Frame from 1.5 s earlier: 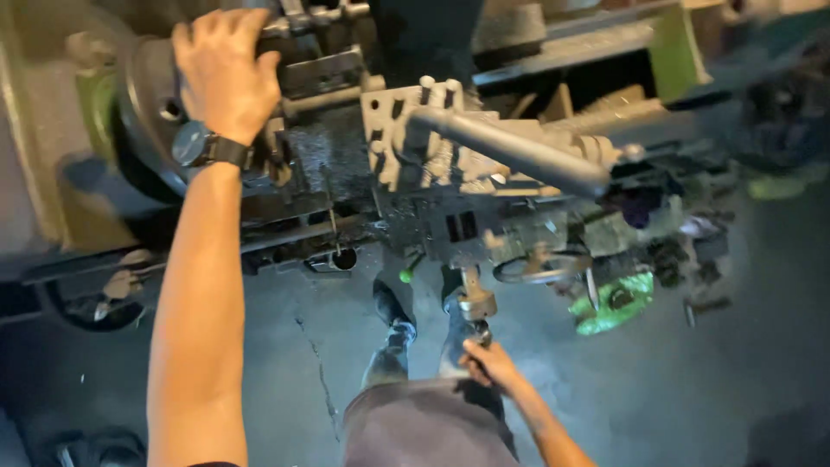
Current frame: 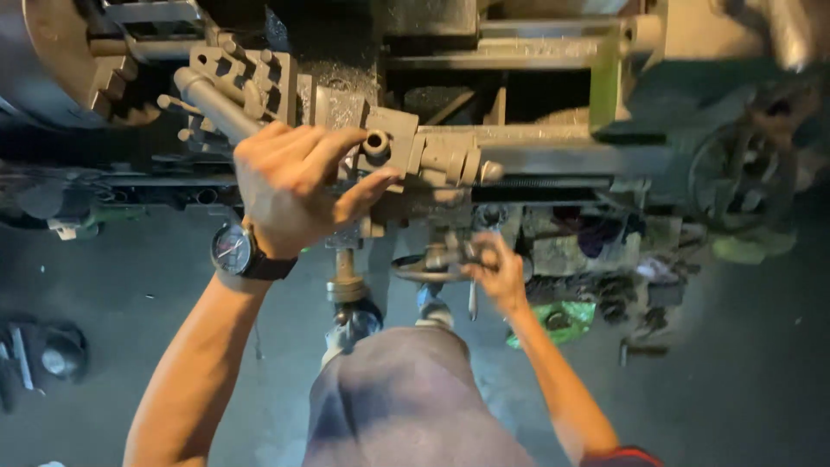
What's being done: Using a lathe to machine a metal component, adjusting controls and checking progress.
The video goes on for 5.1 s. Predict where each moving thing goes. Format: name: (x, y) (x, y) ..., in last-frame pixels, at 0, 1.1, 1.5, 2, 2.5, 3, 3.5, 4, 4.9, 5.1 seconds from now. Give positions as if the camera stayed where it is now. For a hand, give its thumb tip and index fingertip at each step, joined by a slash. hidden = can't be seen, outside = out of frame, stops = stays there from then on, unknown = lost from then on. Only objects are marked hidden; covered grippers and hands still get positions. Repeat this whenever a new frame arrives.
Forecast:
tool post with long lever: (236, 104) (242, 104) (244, 108) (249, 107) (254, 102) (258, 97) (320, 116) (249, 117) stops
T-handle socket wrench: (464, 250) (420, 76) (423, 69) (426, 67) (526, 211) hidden hidden hidden hidden hidden
spoked carriage handwheel: (434, 267) (434, 267) (434, 267) (434, 267) (434, 267) (434, 267) (450, 279) (397, 283) stops
left hand: (394, 173)/(361, 136) (384, 158)/(366, 137) (381, 157)/(366, 139) (374, 149)/(370, 139) (382, 148)/(367, 145) (389, 146)/(374, 155) (397, 184)/(391, 181) (101, 191)/(87, 164) outside outside
right hand: (463, 266)/(475, 243) (432, 86)/(430, 71) (435, 77)/(435, 65) (441, 69)/(444, 54) (516, 241)/(512, 230) (428, 231)/(422, 211) (432, 309)/(437, 301) (352, 84)/(354, 67) outside outside

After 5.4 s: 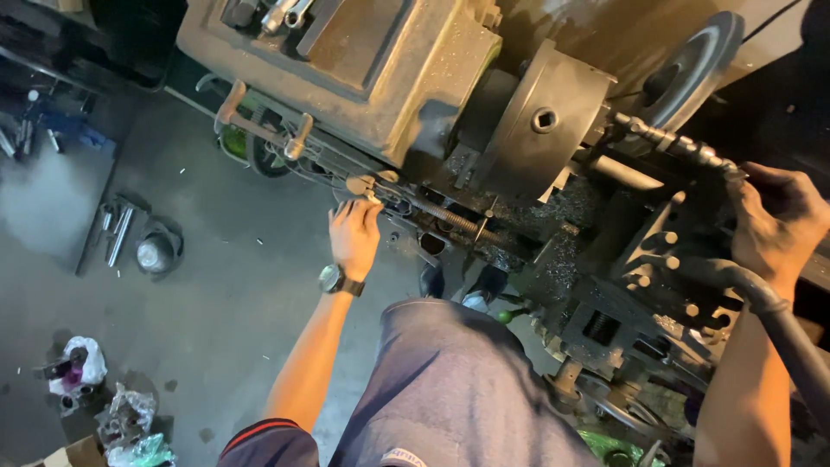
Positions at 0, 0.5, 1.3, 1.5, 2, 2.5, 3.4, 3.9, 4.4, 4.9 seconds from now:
left hand: (373, 208)/(372, 209) (617, 192)/(642, 161) (647, 147)/(656, 133) (650, 146)/(661, 133) (656, 140)/(663, 130) (651, 142)/(654, 133) (654, 142)/(653, 135) (653, 141)/(660, 131) (654, 140)/(649, 136) (655, 149)/(670, 129)
right hand: (743, 176)/(750, 171) (736, 195)/(747, 186) (691, 175)/(713, 147) (692, 173)/(716, 144) (689, 170)/(711, 141) (674, 173)/(704, 142) (687, 159)/(696, 140) (692, 157)/(695, 147) (679, 176)/(710, 139) (691, 167)/(700, 148)

